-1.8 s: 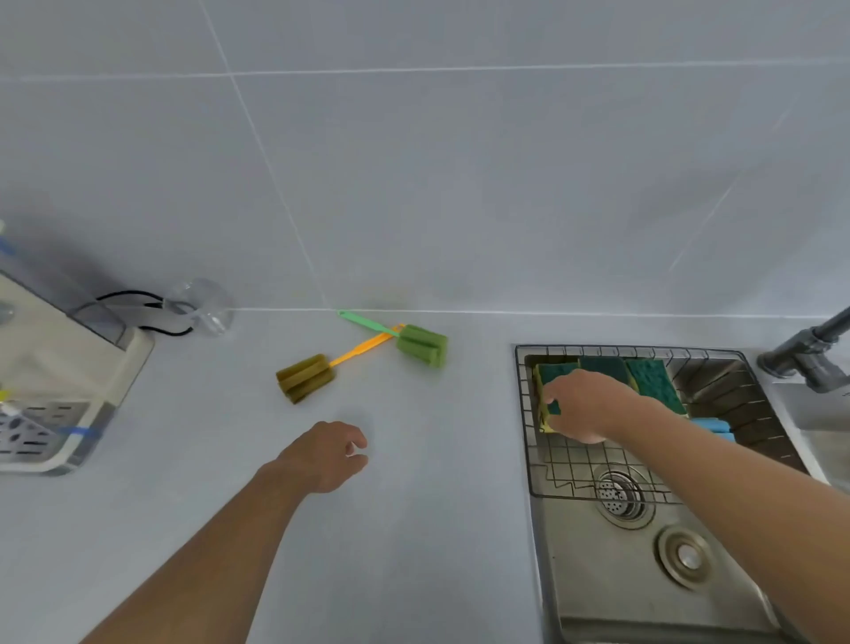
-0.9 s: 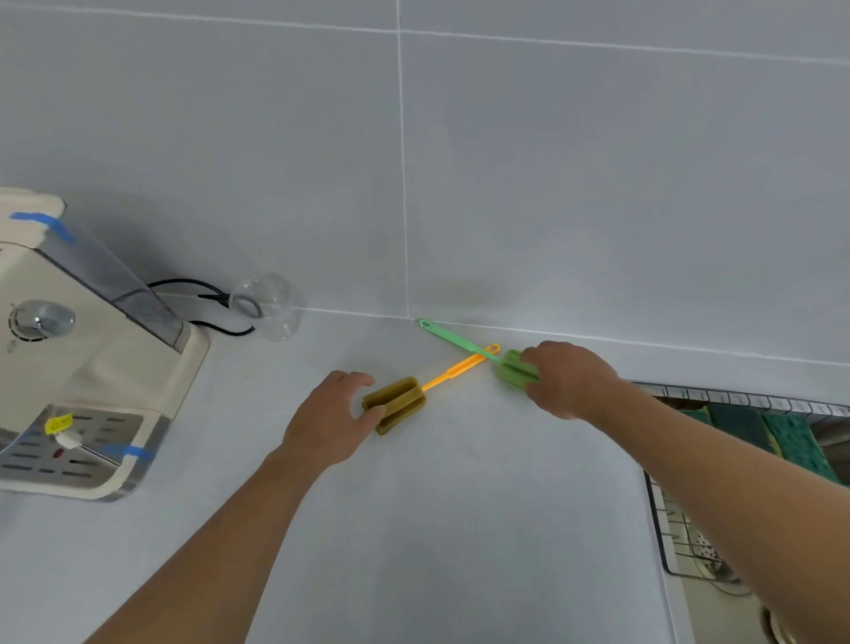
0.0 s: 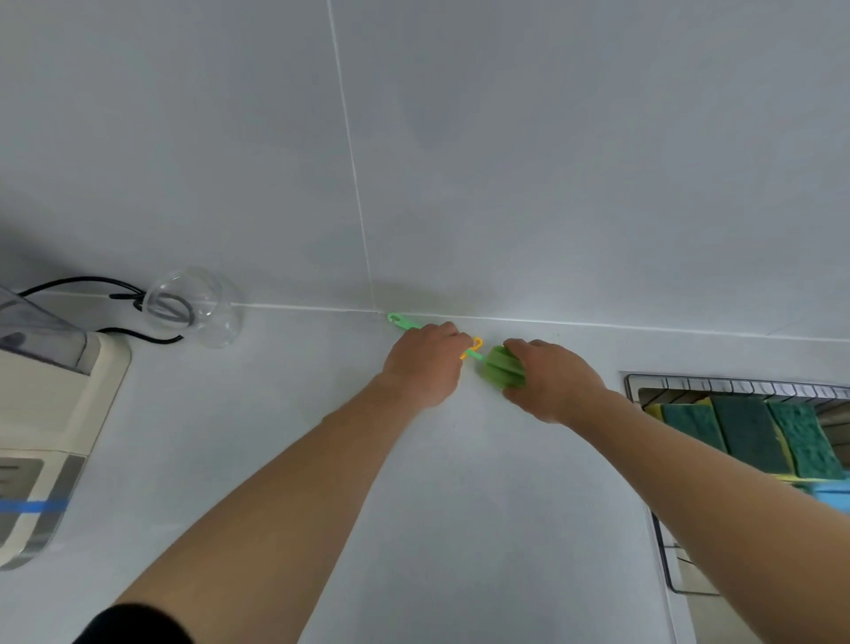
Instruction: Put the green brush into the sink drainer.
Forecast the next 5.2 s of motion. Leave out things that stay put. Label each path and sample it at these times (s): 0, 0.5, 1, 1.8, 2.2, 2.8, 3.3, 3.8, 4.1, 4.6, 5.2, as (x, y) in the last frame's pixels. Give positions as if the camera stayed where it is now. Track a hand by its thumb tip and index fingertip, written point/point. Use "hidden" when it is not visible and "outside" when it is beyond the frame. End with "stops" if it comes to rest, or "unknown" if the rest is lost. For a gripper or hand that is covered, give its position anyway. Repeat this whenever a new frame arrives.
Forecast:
green sponge brush: (481, 360) (485, 364) (505, 377) (657, 437) (789, 497) outside outside outside outside (814, 531) (745, 515)
left hand: (455, 356)/(465, 342) (426, 342)/(442, 335) (433, 361)/(446, 359) (583, 523)/(591, 503) (744, 618)/(764, 605) outside outside outside outside (808, 542)/(787, 489) (730, 527)/(715, 501)
right hand: (507, 385)/(506, 349) (512, 383)/(508, 349) (543, 402)/(538, 357) (757, 463)/(843, 377) (847, 546)/outside outside outside outside outside outside outside/(825, 519)

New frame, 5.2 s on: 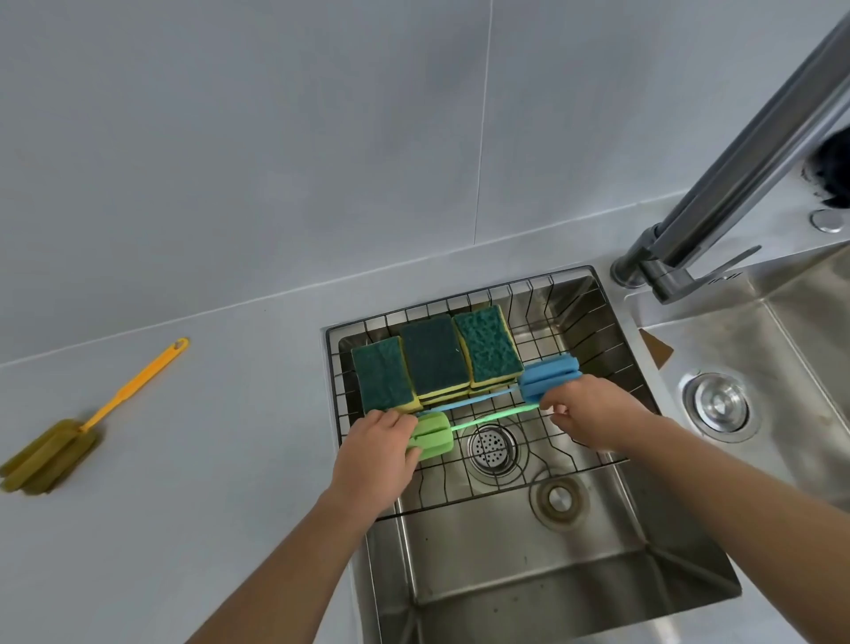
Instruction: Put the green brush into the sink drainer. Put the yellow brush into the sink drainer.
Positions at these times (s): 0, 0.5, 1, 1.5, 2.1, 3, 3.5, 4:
yellow sponge brush: (88, 425) (88, 425) (88, 425) (88, 425) (88, 425) (88, 425) (86, 422) (71, 436)
left hand: (421, 447)/(416, 426) (412, 471)/(429, 431) (413, 459)/(418, 435) (303, 486)/(303, 461) (81, 572)/(85, 547) outside (44, 477)/(30, 441) (26, 486)/(18, 452)
right hand: (551, 413)/(540, 408) (539, 420)/(533, 406) (534, 423)/(528, 399) (499, 434)/(498, 420) (318, 446)/(330, 428) (112, 428)/(122, 401) (118, 410)/(120, 399) (92, 406)/(99, 404)

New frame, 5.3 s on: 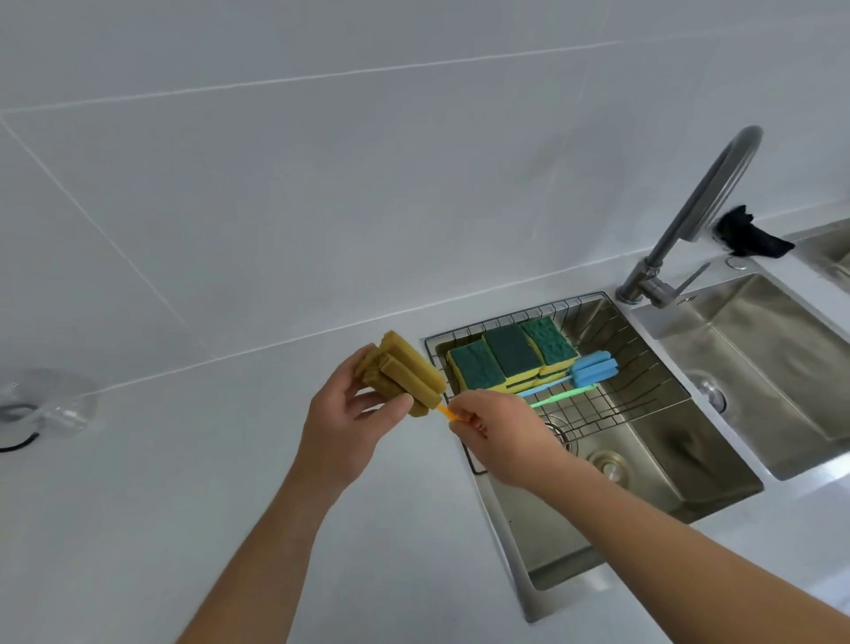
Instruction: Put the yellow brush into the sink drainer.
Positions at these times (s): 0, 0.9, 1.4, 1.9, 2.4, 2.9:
yellow sponge brush: (440, 405) (600, 363) (618, 360) (607, 379) (590, 401) (581, 407)
left hand: (405, 398)/(381, 351) (622, 379)/(613, 348) (581, 399)/(578, 368) (561, 400)/(560, 390) (554, 415)/(547, 411) (542, 422)/(539, 414)
right hand: (451, 417)/(448, 414) (622, 351)/(607, 309) (662, 327)/(661, 311) (643, 364)/(638, 355) (617, 387)/(612, 377) (611, 394)/(602, 380)

